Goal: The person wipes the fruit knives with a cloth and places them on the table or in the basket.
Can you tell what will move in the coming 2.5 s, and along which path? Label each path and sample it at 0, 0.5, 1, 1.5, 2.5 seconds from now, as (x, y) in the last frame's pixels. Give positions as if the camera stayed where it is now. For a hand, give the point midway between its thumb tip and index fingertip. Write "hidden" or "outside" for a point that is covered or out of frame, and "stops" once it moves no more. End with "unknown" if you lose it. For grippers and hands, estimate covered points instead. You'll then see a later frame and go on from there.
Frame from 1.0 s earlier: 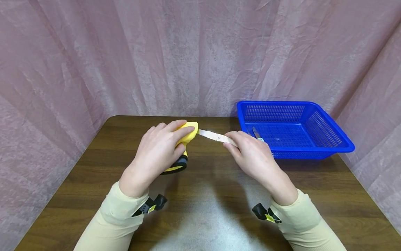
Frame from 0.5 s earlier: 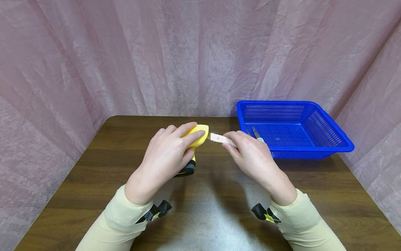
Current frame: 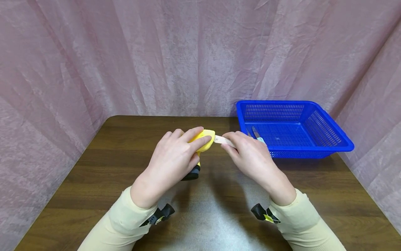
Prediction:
yellow cloth with black and gray trim: (198, 150) (194, 149) (190, 146) (185, 145) (177, 141)
left hand: (199, 144) (196, 141) (191, 139) (187, 137) (179, 131)

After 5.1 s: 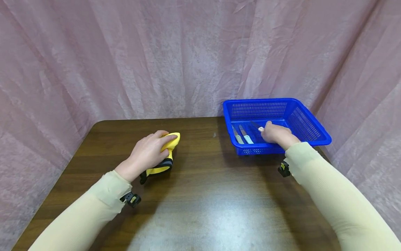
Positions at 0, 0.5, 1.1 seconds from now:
right hand: (266, 127) (261, 135) (260, 141)

